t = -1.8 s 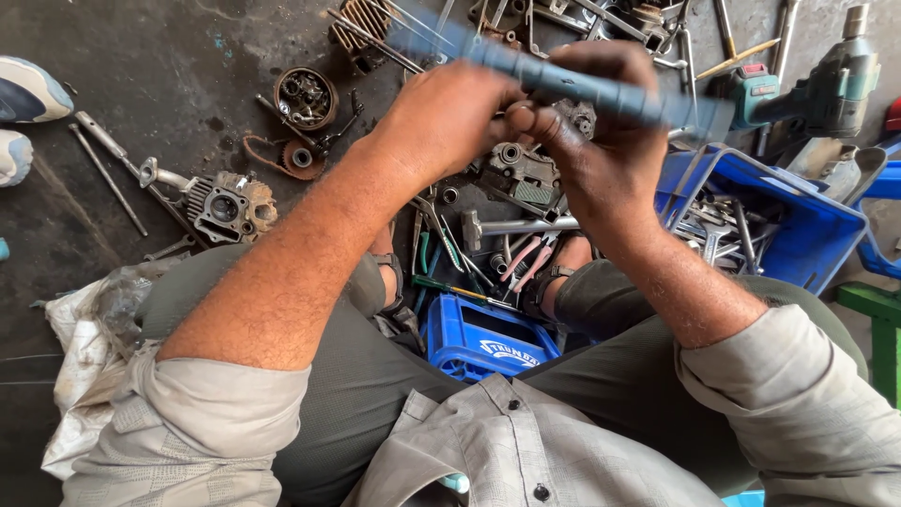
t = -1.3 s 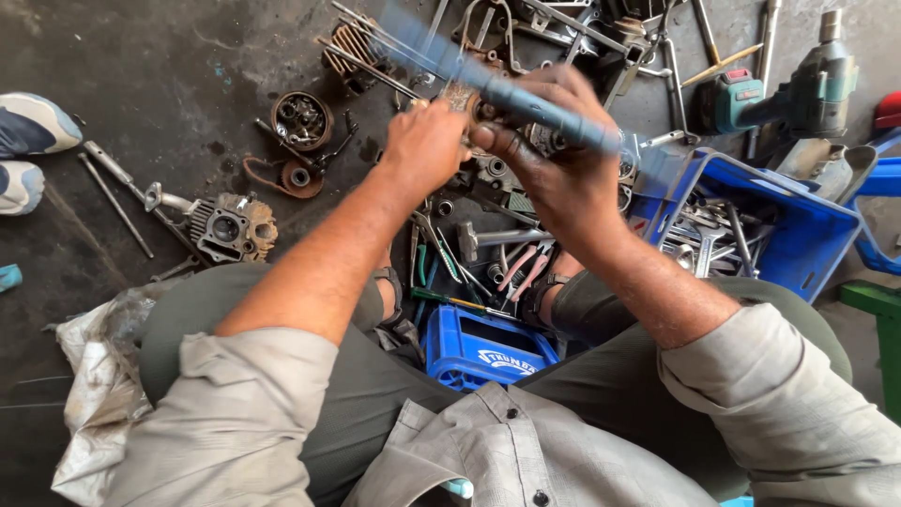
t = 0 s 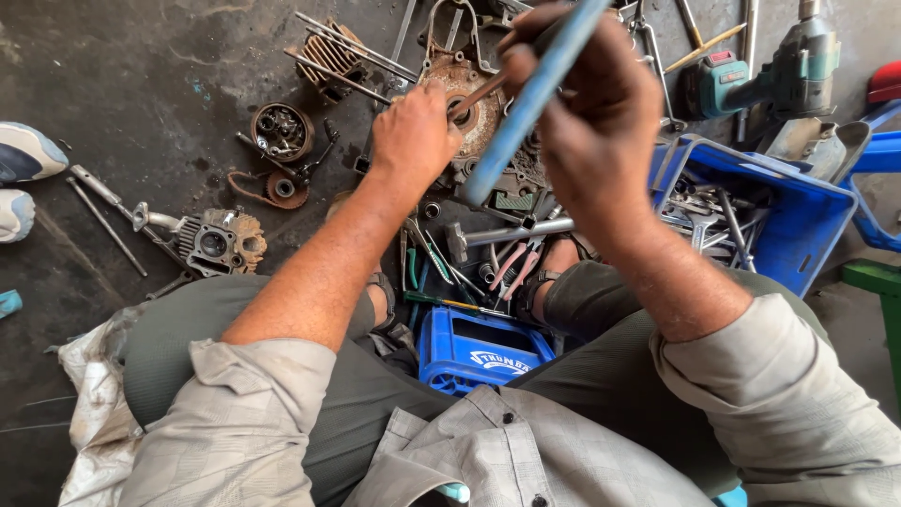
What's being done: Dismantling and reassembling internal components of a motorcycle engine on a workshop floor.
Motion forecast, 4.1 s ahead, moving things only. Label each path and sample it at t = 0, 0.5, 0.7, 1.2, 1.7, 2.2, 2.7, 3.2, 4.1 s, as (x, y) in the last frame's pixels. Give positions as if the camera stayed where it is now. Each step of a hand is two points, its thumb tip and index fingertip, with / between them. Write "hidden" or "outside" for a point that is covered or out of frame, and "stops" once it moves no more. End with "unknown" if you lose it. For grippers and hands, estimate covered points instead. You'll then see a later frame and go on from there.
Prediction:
blue T-handle wrench: (535, 92) outside (616, 1) outside (597, 3) (582, 8) outside (528, 10) (495, 34)
left hand: (450, 128)/(430, 94) (441, 83)/(440, 88) (453, 78)/(449, 88) (473, 87)/(463, 82) (476, 89)/(464, 80) (476, 91)/(462, 76) (477, 89)/(461, 73) (477, 88)/(459, 72) (477, 79)/(460, 61)
right hand: (505, 73)/(516, 49) outside outside outside outside outside outside (511, 33)/outside (490, 46)/outside

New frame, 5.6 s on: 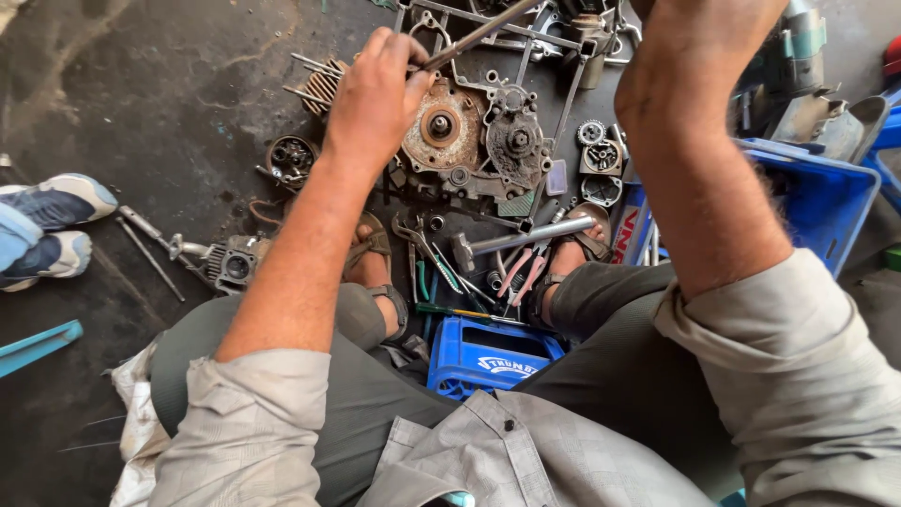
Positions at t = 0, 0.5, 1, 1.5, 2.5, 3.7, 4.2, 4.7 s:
blue T-handle wrench: (507, 17) (483, 41) (493, 52) (509, 70) (527, 148) (581, 158) (593, 149) (616, 199)
dark screwdriver bit: (429, 65) (362, 99) (354, 79) (426, 79) hidden hidden hidden hidden
left hand: (428, 78)/(413, 62) (357, 115)/(345, 99) (355, 102)/(342, 90) (430, 92)/(408, 73) (306, 185)/(303, 180) (302, 185)/(305, 175) (285, 171)/(284, 165) (300, 91)/(291, 81)

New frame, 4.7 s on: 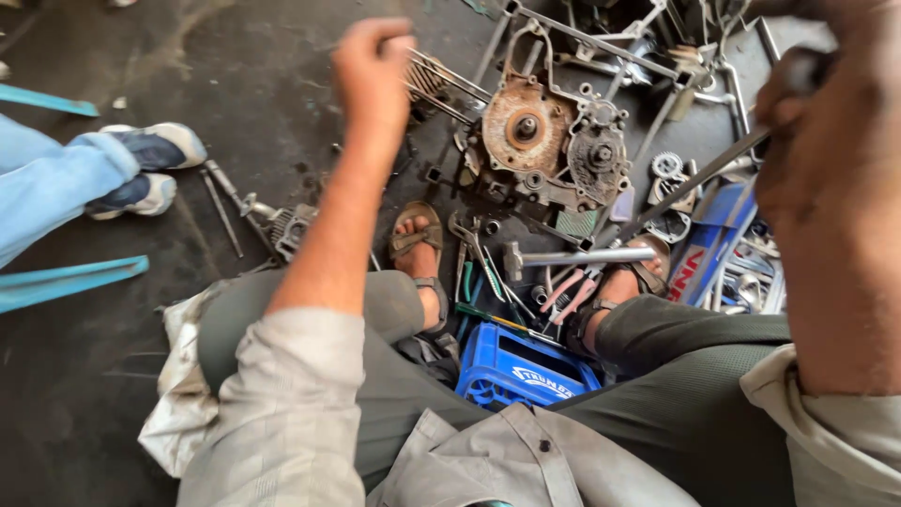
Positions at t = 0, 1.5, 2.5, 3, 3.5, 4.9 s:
blue T-handle wrench: (711, 169) (541, 267) (539, 280) (516, 296) stops
small translucent plastic bit case: (622, 204) (622, 204) (622, 204) (622, 204) hidden (693, 95)
left hand: (405, 40)/(399, 29) (519, 271)/(523, 271) (533, 276)/(536, 274) (567, 243)/(563, 226) (540, 252)/(536, 229) (544, 252)/(534, 242)

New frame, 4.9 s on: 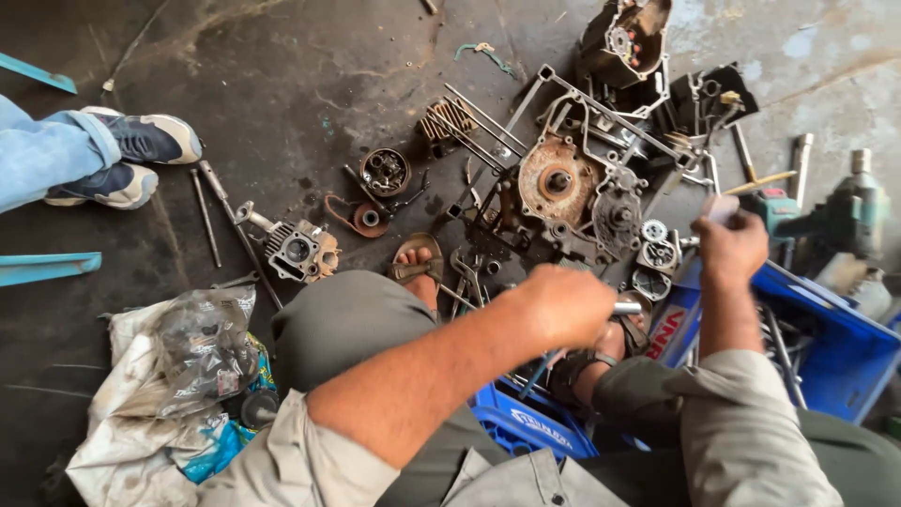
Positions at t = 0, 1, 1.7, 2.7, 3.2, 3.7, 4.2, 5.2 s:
small translucent plastic bit case: (719, 210) (644, 273) (652, 266) (658, 270) (657, 282) (650, 263) (652, 246) (642, 243)
left hand: (601, 334)/(586, 321) (648, 254)/(654, 239) (645, 240)/(654, 234) (630, 249)/(651, 231) (627, 263)/(653, 242) (627, 241)/(643, 223) (628, 237)/(641, 213) (609, 222)/(630, 210)
right hand: (701, 223)/(732, 220) (665, 271)/(668, 240) (665, 265)/(672, 225) (688, 254)/(697, 222) (687, 274)/(681, 253) (636, 293)/(653, 262) (624, 275)/(637, 261) (622, 287)/(635, 239)

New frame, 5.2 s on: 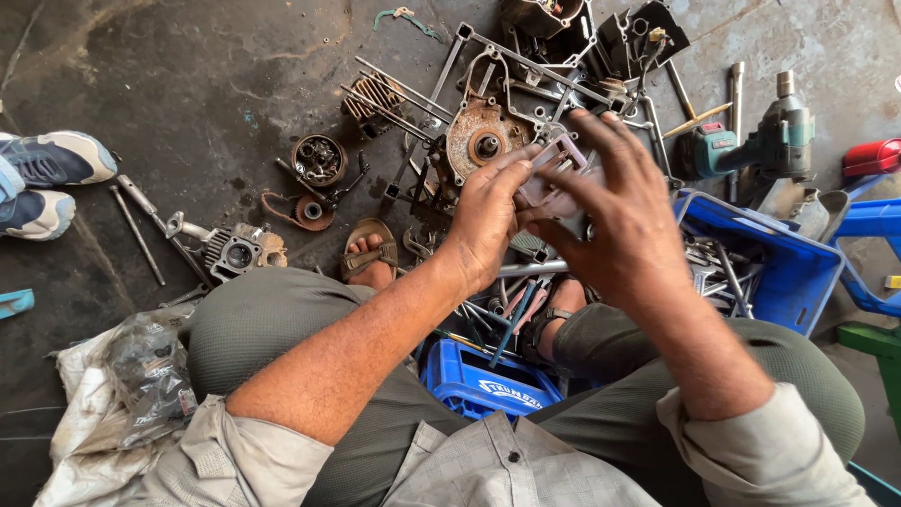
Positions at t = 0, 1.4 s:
small translucent plastic bit case: (552, 179) (567, 190)
left hand: (521, 165)/(544, 151) (558, 191)/(554, 158)
right hand: (538, 226)/(541, 175) (588, 190)/(592, 153)

